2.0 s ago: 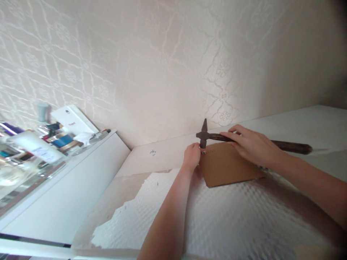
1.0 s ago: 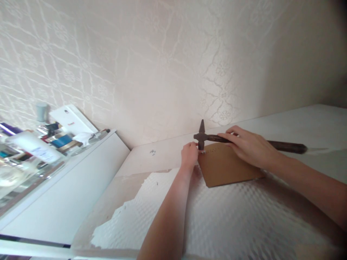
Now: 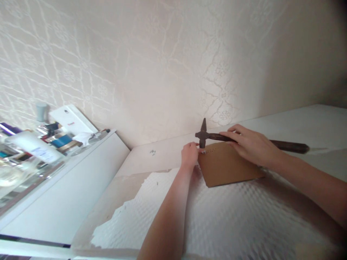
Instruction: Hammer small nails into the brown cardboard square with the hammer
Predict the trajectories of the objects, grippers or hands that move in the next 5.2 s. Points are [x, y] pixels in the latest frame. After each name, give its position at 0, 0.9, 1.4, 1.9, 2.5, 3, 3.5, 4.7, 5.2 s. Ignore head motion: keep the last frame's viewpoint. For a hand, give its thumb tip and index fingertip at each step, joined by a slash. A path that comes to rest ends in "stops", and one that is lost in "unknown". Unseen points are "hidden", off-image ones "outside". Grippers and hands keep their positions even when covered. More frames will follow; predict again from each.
hammer with dark wooden handle: [243, 140] [243, 139] [244, 137] [240, 140] [261, 139] [262, 141] [266, 144] stops
left hand: [194, 144]/[199, 145] [194, 144]/[199, 144] [192, 143]/[197, 144] [191, 144]/[197, 145] [192, 143]/[197, 144] [192, 143]/[195, 144] [187, 145]/[189, 143] unknown
right hand: [232, 141]/[219, 136] [234, 141]/[219, 136] [236, 139]/[221, 135] [232, 141]/[217, 136] [246, 134]/[245, 128] [244, 136]/[244, 131] [212, 156]/[210, 146] stops

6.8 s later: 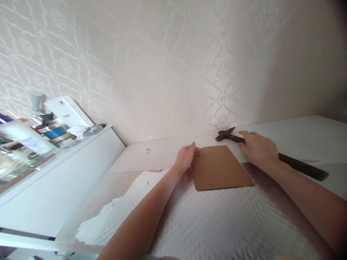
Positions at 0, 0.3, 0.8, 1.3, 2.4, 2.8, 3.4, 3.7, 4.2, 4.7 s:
hammer with dark wooden handle: [260, 149] [246, 140] [239, 143] stops
right hand: [241, 141]/[239, 134] [230, 138]/[226, 128] [226, 143]/[216, 137] stops

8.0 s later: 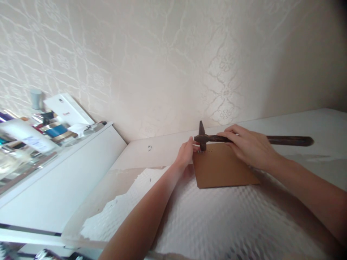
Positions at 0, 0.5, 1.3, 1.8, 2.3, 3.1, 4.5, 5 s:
hammer with dark wooden handle: [245, 139] [267, 140] [271, 147] [271, 147] [271, 147] [271, 147] [271, 147] [276, 144]
small silver nail: hidden hidden hidden [149, 147] [190, 131] [205, 149] stops
left hand: [192, 136]/[202, 145] [191, 137]/[199, 144] [145, 145]/[146, 144] [147, 147]/[148, 147] [188, 132]/[190, 130] [204, 149]/[207, 147] [204, 147]/[205, 150] [199, 138]/[206, 147]
right hand: [232, 140]/[219, 135] [246, 133]/[250, 126] [237, 137]/[236, 133] [233, 141]/[232, 139] [231, 142]/[229, 141] [224, 148]/[223, 146] [235, 140]/[235, 137] [256, 135]/[254, 127]

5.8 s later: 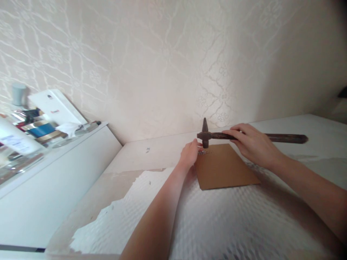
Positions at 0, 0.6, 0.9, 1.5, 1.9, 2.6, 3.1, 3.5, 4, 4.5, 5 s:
left hand: [195, 139]/[204, 147] [196, 145]/[204, 147] [198, 146]/[204, 147] [197, 146]/[204, 147] [198, 146]/[205, 147] [198, 149]/[204, 148] [201, 149]/[204, 148] stops

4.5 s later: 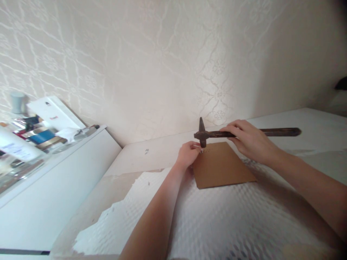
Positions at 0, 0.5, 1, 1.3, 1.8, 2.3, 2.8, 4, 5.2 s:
hammer with dark wooden handle: [241, 133] [241, 134] [243, 137] [243, 136] [259, 139] [259, 142] [261, 143] stops
small silver nail: hidden hidden hidden hidden hidden hidden [146, 149] [210, 141] [203, 151]
left hand: [201, 150]/[202, 147] [201, 150]/[202, 147] [201, 150]/[201, 146] [201, 149]/[201, 146] [192, 144]/[196, 143] [189, 143]/[192, 142] [144, 146]/[146, 143] [207, 142]/[210, 140] [202, 151]/[204, 150]
right hand: [229, 137]/[219, 134] [230, 138]/[218, 133] [230, 139]/[219, 135] [231, 138]/[220, 134] [242, 134]/[240, 125] [240, 136]/[238, 126] [216, 152]/[210, 142] stops

